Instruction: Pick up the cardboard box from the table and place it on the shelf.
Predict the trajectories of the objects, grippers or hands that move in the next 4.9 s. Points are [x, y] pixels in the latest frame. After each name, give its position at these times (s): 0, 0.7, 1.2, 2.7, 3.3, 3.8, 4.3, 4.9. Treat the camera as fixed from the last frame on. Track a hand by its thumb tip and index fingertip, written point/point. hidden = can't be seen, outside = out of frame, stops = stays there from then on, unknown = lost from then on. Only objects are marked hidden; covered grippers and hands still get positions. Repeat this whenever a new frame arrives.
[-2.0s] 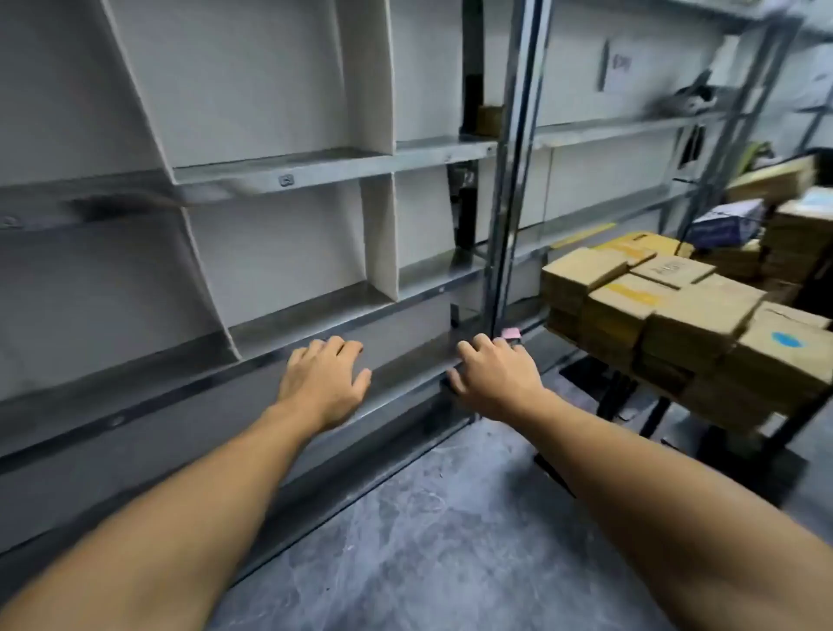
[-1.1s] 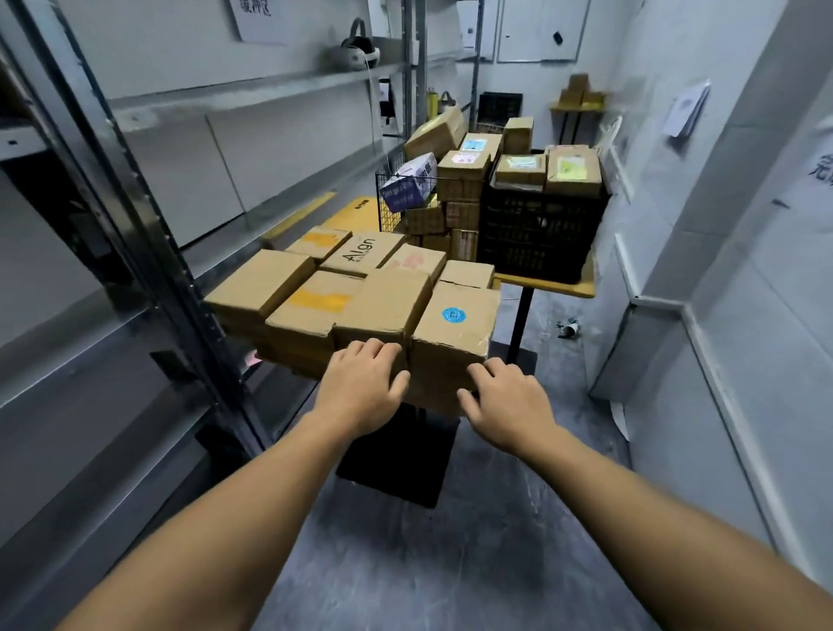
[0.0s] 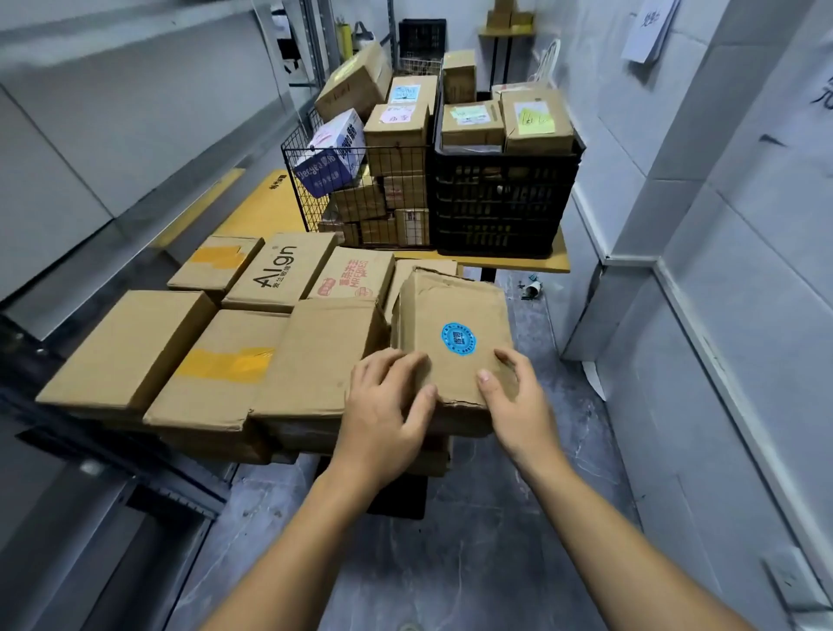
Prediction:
cardboard box with round blue sticker and teal label: [453, 349] [495, 335] [521, 352] [136, 479] outside hidden hidden hidden
left hand: [429, 384]/[422, 356] [496, 392]/[468, 345] [485, 398]/[474, 357] outside unknown
right hand: [482, 372]/[493, 350] [556, 384]/[547, 357] [572, 386]/[586, 358] [195, 558]/[223, 452] outside unknown

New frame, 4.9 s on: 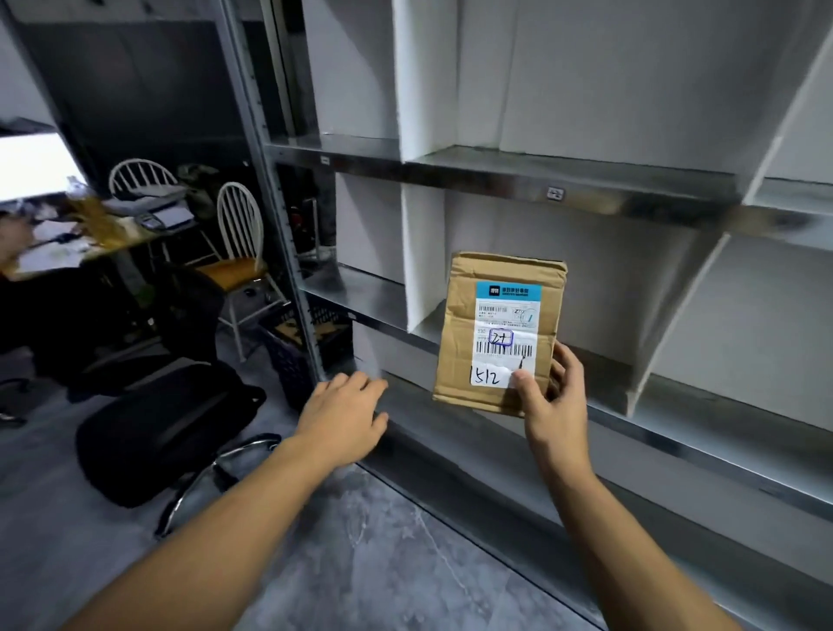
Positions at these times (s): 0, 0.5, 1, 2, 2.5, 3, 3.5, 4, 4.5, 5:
cardboard box with round blue sticker and teal label: [501, 333] [329, 283] [324, 242] [332, 244] [333, 242] [331, 242] [331, 242] hidden hidden hidden
left hand: [389, 407]/[386, 374] [275, 346]/[276, 323] [276, 288]/[278, 275] [293, 272]/[306, 264] [293, 273]/[306, 265] [298, 270]/[311, 262] [351, 292]/[369, 284] [457, 407]/[490, 400] outside outside
right hand: [518, 369]/[549, 339] [351, 310]/[368, 282] [336, 262]/[353, 245] [335, 273]/[355, 259] [338, 270]/[361, 257] [344, 274]/[362, 273] [372, 312]/[392, 322] [482, 474]/[517, 491] outside unknown

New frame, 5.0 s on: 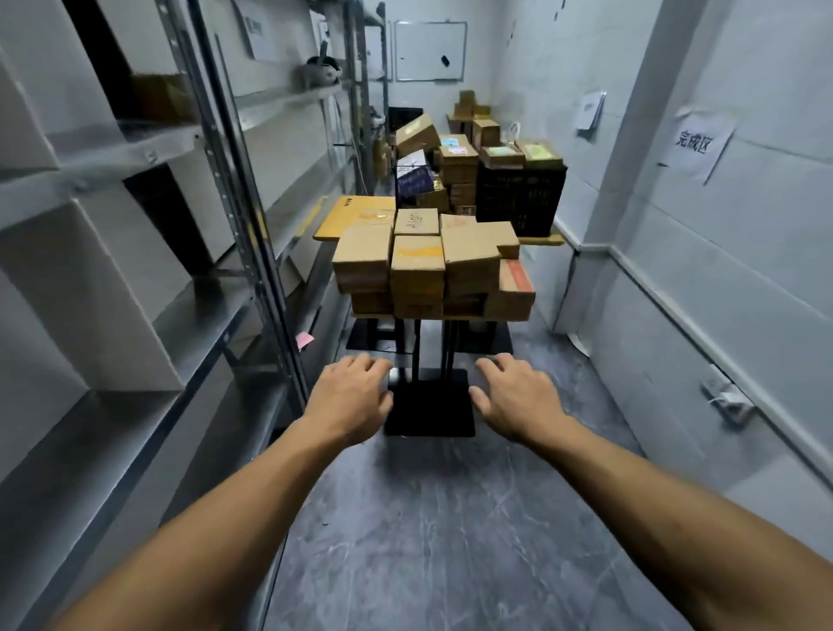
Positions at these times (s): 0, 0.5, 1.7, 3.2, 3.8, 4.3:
cardboard box with clear tape and white label: [470, 258] [470, 258] [470, 258] [486, 211] [490, 201] [416, 206]
left hand: [391, 390]/[389, 363] [453, 305]/[452, 287] [459, 253]/[453, 248] [500, 217]/[483, 200] [484, 198]/[470, 189] [436, 213]/[406, 200]
right hand: [470, 386]/[481, 367] [501, 313]/[509, 303] [485, 251]/[488, 244] [511, 215]/[513, 212] [518, 203]/[519, 203] [464, 214]/[462, 193]

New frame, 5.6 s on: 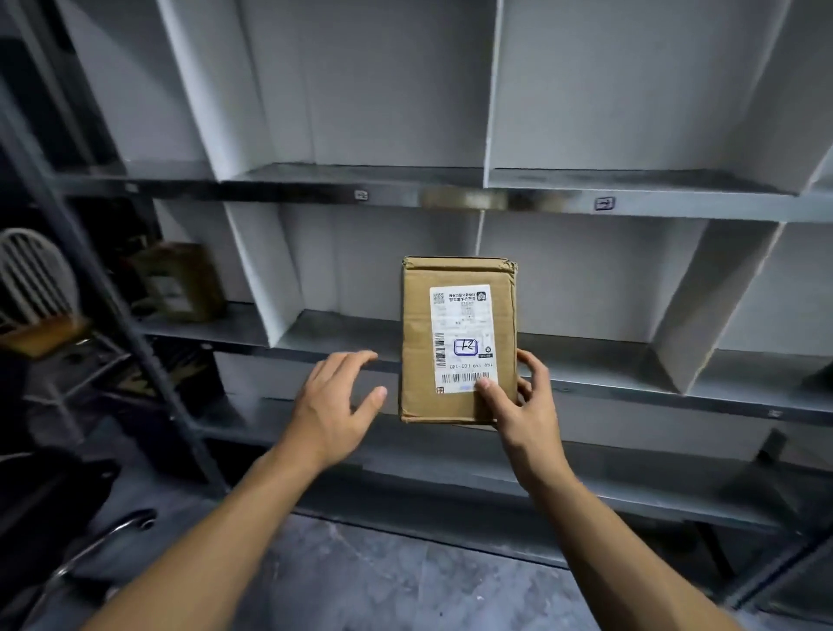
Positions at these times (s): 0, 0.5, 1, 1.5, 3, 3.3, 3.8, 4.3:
cardboard box with clear tape and white label: [458, 341] [324, 298] [226, 292] [166, 276] [229, 288] [235, 282] stops
left hand: [382, 388]/[373, 356] [252, 370]/[243, 339] [169, 371]/[155, 348] [97, 329]/[97, 309] [165, 309]/[176, 298] [163, 310]/[174, 300] [164, 306]/[174, 295] [136, 334]/[155, 316]
right hand: [481, 378]/[513, 346] [345, 326]/[372, 298] [251, 313]/[269, 287] [181, 293]/[208, 275] [225, 319]/[255, 310] [232, 312]/[254, 306] [232, 314]/[260, 302] [192, 354]/[214, 344]

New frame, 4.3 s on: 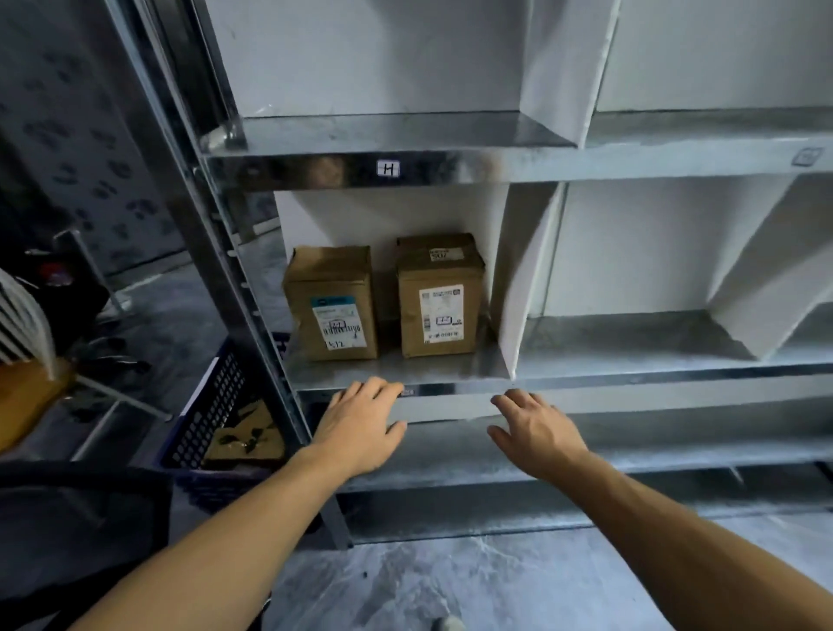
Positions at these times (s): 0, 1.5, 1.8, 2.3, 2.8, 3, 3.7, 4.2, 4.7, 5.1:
left hand: [406, 414]/[403, 376] outside outside outside outside outside outside outside outside outside
right hand: [488, 423]/[494, 399] outside outside outside outside outside outside outside outside outside

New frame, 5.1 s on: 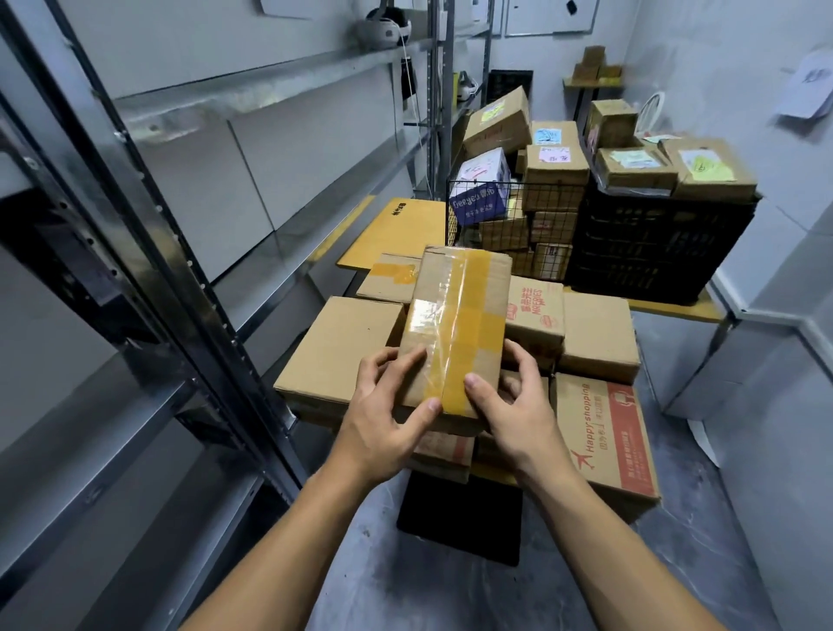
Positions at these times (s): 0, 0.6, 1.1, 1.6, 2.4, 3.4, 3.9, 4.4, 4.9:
cardboard box with yellow tape and signed label: [454, 334] [435, 332] [367, 352] [265, 456] outside hidden hidden hidden hidden
left hand: [436, 399]/[425, 343] [399, 397]/[374, 347] [303, 483]/[271, 406] outside unknown
right hand: [466, 373]/[497, 333] [503, 389]/[507, 349] [442, 410]/[428, 385] outside/[265, 554] outside unknown

